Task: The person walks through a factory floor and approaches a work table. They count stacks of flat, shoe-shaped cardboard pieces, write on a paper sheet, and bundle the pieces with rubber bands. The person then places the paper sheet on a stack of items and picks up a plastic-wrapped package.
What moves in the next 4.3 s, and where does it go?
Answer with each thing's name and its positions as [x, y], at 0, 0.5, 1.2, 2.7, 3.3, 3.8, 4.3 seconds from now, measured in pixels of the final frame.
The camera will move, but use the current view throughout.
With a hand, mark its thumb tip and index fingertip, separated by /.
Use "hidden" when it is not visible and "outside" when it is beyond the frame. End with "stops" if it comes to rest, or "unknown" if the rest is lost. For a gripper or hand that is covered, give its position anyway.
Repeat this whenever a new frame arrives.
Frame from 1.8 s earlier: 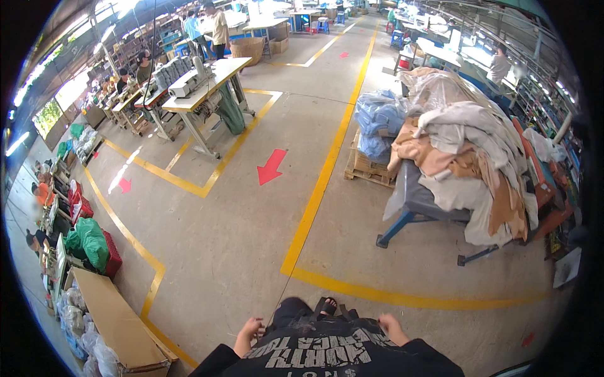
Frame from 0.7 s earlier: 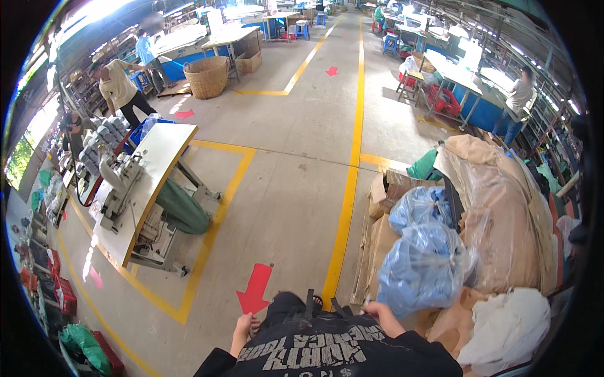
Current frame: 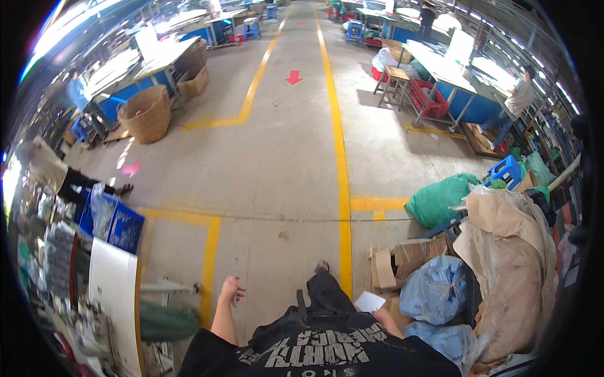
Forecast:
white paper sheet with handwriting: [369, 302] [357, 176] [332, 110] [284, 41] [267, 35] [260, 31] [238, 21]
left hand: [234, 279]/[238, 279] [253, 216]/[257, 224] [246, 95]/[248, 100] [245, 58]/[246, 61] [230, 40]/[231, 43] [236, 39]/[236, 41] [228, 33]/[230, 36]
right hand: [370, 311]/[370, 313] [348, 188]/[351, 193] [329, 119]/[330, 123] [284, 45]/[286, 47] [270, 37]/[271, 39] [263, 32]/[264, 33] [244, 21]/[245, 22]

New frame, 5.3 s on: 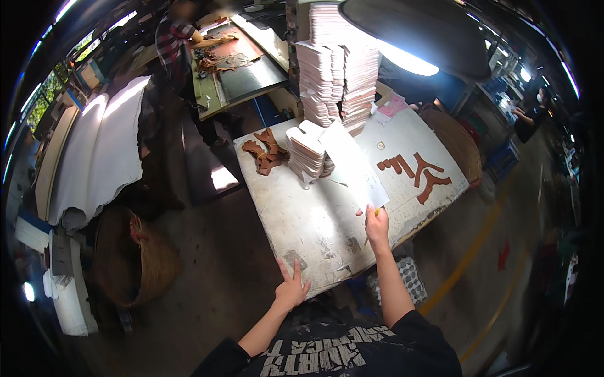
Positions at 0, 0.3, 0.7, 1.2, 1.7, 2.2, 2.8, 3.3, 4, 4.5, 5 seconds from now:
white paper sheet with handwriting: [354, 165] [349, 163] [329, 196] [322, 260] [322, 259] [343, 242] stops
white paper sheet with number table: hidden outside outside outside outside outside outside outside [330, 212] stops
yellow striped pen: [377, 212] [377, 211] hidden hidden hidden [378, 112] [346, 20] [333, 47] [381, 206] [345, 264] [344, 256]
small gray-white card tags: hidden hidden [291, 305] hidden hidden hidden hidden hidden hidden [313, 283] [318, 279]
left hand: [311, 283]/[295, 261] [313, 282]/[297, 261] [309, 282]/[293, 263] [282, 256]/[291, 255] [292, 258]/[296, 259] [292, 258]/[297, 258] [301, 259]/[302, 262] [302, 259]/[301, 261] [285, 252]/[290, 253] [310, 267]/[303, 254] [311, 263]/[302, 252]
right hand: [370, 207]/[362, 213] [368, 203]/[364, 202] [364, 215]/[364, 216] [349, 241]/[355, 246] [353, 242]/[356, 248] [368, 114]/[368, 104] [332, 16]/[354, 3] [326, 8]/[331, 17] [375, 202]/[377, 203] [335, 270]/[338, 274] [333, 263]/[341, 266]

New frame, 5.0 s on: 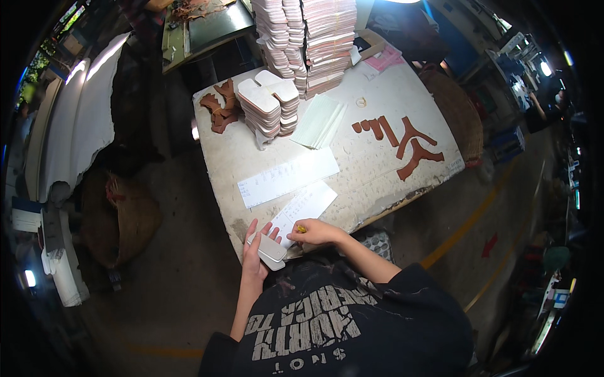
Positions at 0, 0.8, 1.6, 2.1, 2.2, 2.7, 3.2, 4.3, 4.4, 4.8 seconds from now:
white paper sheet with handwriting: [302, 211] [302, 211] [302, 211] [302, 211] [302, 211] [302, 211] [292, 222] [296, 230] stops
yellow striped pen: [300, 229] [292, 223] [319, 215] [278, 231] [276, 229] [300, 228] [326, 227] [303, 228] [303, 231] [314, 162]
small gray-white card tags: [270, 251] [271, 239] [268, 228] [270, 227] [270, 227] [270, 227] [270, 227] [288, 211] [285, 219] [277, 218]
left hand: [261, 235]/[255, 219] [261, 224]/[259, 217] [258, 232]/[252, 223] [266, 225]/[264, 231] [257, 223]/[256, 230] [283, 238]/[282, 242] [239, 230]/[243, 235] [264, 227]/[264, 225] [270, 226]/[269, 223] [270, 227]/[265, 227]
right hand: [286, 237]/[297, 240] [281, 231]/[287, 233] [307, 189]/[300, 196] [286, 235]/[288, 234] [294, 232]/[295, 232] [279, 226]/[297, 241] [295, 212]/[293, 207] [295, 205]/[300, 201] [291, 206]/[297, 203] [310, 137]/[313, 144]

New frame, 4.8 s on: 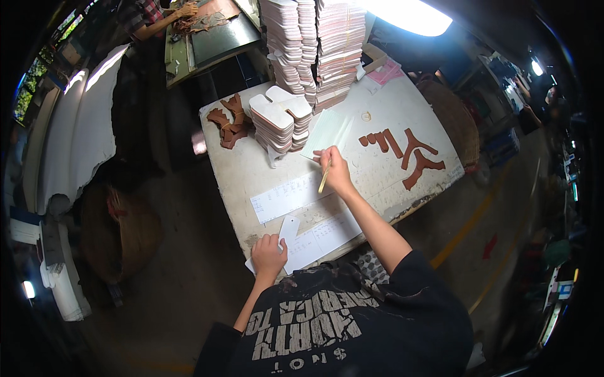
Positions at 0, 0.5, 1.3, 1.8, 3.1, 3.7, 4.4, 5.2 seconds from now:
yellow striped pen: [325, 176] [328, 116] [330, 98] [325, 91] outside outside [296, 168] [340, 278]
small gray-white card tags: [288, 232] [289, 233] [291, 233] [291, 232] [297, 232] [296, 233] [298, 235] [288, 272]
bundle of flat shoe-shaped pieces: hidden outside outside outside outside outside [258, 124] [277, 213]
left hand: [282, 241]/[277, 241] [283, 243]/[278, 244] [283, 243]/[279, 244] [284, 243]/[279, 244] [289, 244]/[284, 246] [288, 244]/[283, 246] [288, 241]/[279, 231] [267, 221]/[290, 213]
right hand: [320, 152]/[323, 158] [322, 106]/[323, 109] [329, 78]/[332, 82] [331, 63]/[338, 66] outside outside [286, 125]/[287, 101] [301, 255]/[305, 219]

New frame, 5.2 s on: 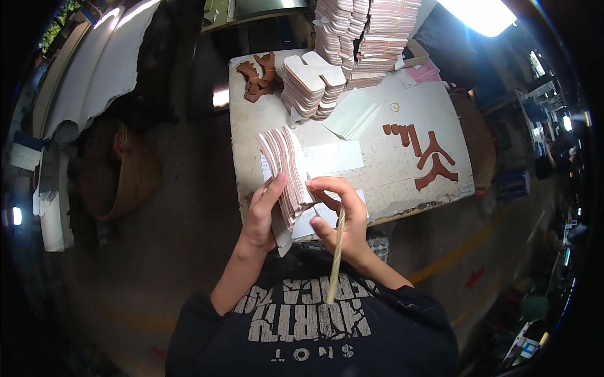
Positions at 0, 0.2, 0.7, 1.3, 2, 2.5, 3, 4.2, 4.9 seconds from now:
yellow striped pen: [337, 253] [353, 251] [338, 254] [333, 246] [335, 245] [330, 248] [370, 229] [360, 251] [360, 252]
small gray-white card tags: [282, 236] [284, 236] [283, 241] [283, 238] [281, 238] [284, 245] [280, 251] stops
bundle of flat shoe-shaped pieces: [286, 172] [281, 176] [290, 178] [287, 172] [285, 176] [294, 188] [305, 189] [291, 190] [281, 183]
left hand: [276, 175]/[301, 174] [282, 179]/[294, 170] [275, 172]/[298, 176] [276, 168]/[300, 173] [272, 174]/[295, 179] [282, 182]/[305, 190] [273, 186]/[302, 192] [284, 200]/[299, 189] [288, 212]/[289, 184]
right hand: [304, 218]/[317, 182] [316, 208]/[315, 181] [311, 199]/[313, 180] [304, 197]/[311, 171] [306, 196]/[308, 173] [313, 190]/[313, 179] [340, 179]/[330, 175] [333, 204]/[325, 191] [320, 220]/[318, 190]

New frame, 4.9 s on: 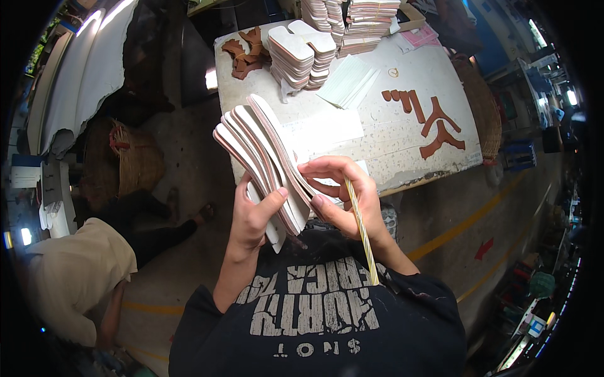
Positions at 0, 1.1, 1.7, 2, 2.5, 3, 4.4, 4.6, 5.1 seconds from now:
yellow striped pen: [362, 231] [346, 235] [334, 229] [342, 227] [324, 232] [371, 167] [314, 196] [312, 199] [335, 172]
small gray-white card tags: [276, 233] [276, 230] [280, 229] [281, 228] [286, 229] [269, 230] [298, 180] [296, 184] hidden
bundle of flat shoe-shaped pieces: [266, 160] [284, 158] [290, 160] [294, 161] [291, 158] [330, 153] [358, 150] stops
left hand: [280, 191]/[281, 161] [287, 176]/[288, 156] [283, 172]/[292, 162] [283, 173]/[293, 165] [287, 173]/[291, 166] [275, 188]/[280, 173] [291, 190]/[289, 171] [284, 178]/[282, 159] [291, 181]/[289, 169]
right hand: [316, 198]/[311, 164] [306, 199]/[309, 172] [302, 200]/[311, 167] [312, 194]/[316, 168] [301, 201]/[308, 172] [354, 165]/[350, 157] [312, 179]/[312, 162] [311, 178]/[310, 164] [317, 150]/[317, 149]

